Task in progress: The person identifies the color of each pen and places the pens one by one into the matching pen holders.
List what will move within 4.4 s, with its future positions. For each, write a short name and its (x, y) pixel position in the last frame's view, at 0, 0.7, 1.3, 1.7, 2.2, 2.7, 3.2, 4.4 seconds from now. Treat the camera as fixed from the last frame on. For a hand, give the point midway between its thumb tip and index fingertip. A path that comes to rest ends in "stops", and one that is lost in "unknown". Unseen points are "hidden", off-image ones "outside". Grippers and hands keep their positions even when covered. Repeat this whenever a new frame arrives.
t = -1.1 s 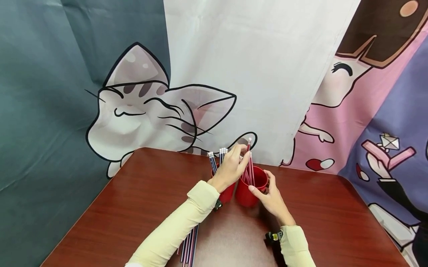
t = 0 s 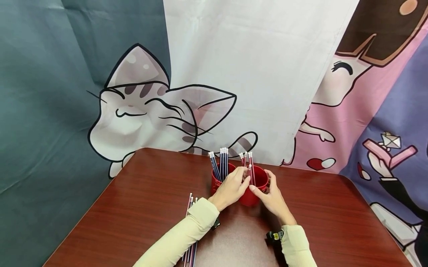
blue striped pencil: (196, 240) (196, 240) (196, 240) (196, 240) (196, 240) (196, 240) (196, 240) (208, 244)
left hand: (249, 176) (238, 175) (213, 172) (210, 173) (216, 174) stops
right hand: (259, 180) (259, 180) (258, 180) (259, 180) (258, 180) (259, 177) (229, 190) (206, 216)

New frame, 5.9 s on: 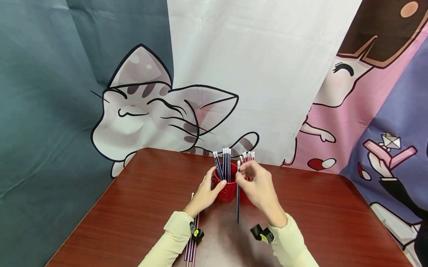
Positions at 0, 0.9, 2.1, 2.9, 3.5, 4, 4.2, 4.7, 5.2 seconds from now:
blue striped pencil: (238, 193) (233, 158) (229, 176) hidden hidden hidden hidden hidden hidden
left hand: (219, 175) (220, 175) (220, 174) (219, 175) (219, 175) (218, 175) (215, 177) (207, 203) (201, 223)
right hand: (239, 174) (237, 144) (229, 169) (241, 170) (257, 175) stops

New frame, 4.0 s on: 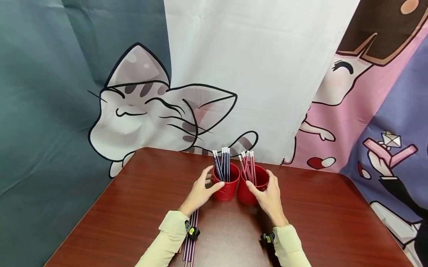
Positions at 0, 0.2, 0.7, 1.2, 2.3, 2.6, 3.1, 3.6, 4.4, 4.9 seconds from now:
red striped pencil: hidden hidden (195, 236) (195, 236) (194, 235) (192, 234) (192, 229) (199, 210) (220, 168) (241, 151)
left hand: (216, 175) (214, 177) (206, 203) (199, 223) (195, 218) (196, 217) (198, 212) (203, 194) (221, 157) (241, 142)

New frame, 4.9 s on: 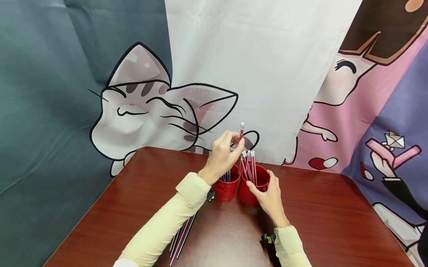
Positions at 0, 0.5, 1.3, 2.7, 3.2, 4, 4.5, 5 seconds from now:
red striped pencil: (241, 151) (247, 156) (246, 176) hidden hidden hidden hidden hidden
left hand: (242, 142) (249, 146) (250, 170) (242, 182) (209, 193) (212, 177) (217, 174) (216, 175)
right hand: (258, 177) (258, 177) (259, 178) (258, 178) (258, 177) (258, 177) (259, 175) (214, 202)

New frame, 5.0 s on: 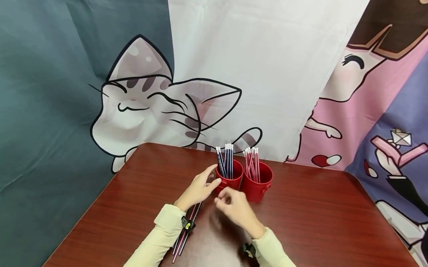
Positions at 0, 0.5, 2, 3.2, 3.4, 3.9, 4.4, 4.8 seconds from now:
blue striped pencil: (191, 228) (190, 228) (244, 194) (237, 165) (235, 171) (236, 173) hidden hidden
left hand: (218, 173) (219, 173) (220, 171) (220, 171) (220, 171) (220, 171) (219, 172) (211, 183)
right hand: (217, 200) (200, 207) (248, 175) (240, 154) (237, 163) (237, 168) (255, 166) (262, 169)

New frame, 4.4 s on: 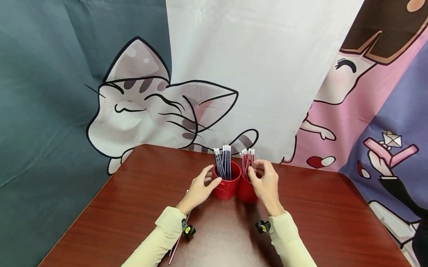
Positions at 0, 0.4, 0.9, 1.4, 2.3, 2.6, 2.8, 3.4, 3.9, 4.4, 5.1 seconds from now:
red striped pencil: (179, 238) (179, 238) (179, 238) (187, 237) (203, 223) (223, 193) (231, 179) (244, 160) (255, 154) (255, 165) (251, 178)
left hand: (216, 173) (208, 184) (193, 215) (189, 225) (206, 206) (221, 183) (226, 170) (241, 153) (253, 146) (252, 157) (251, 170)
right hand: (251, 166) (258, 170) (257, 174) stops

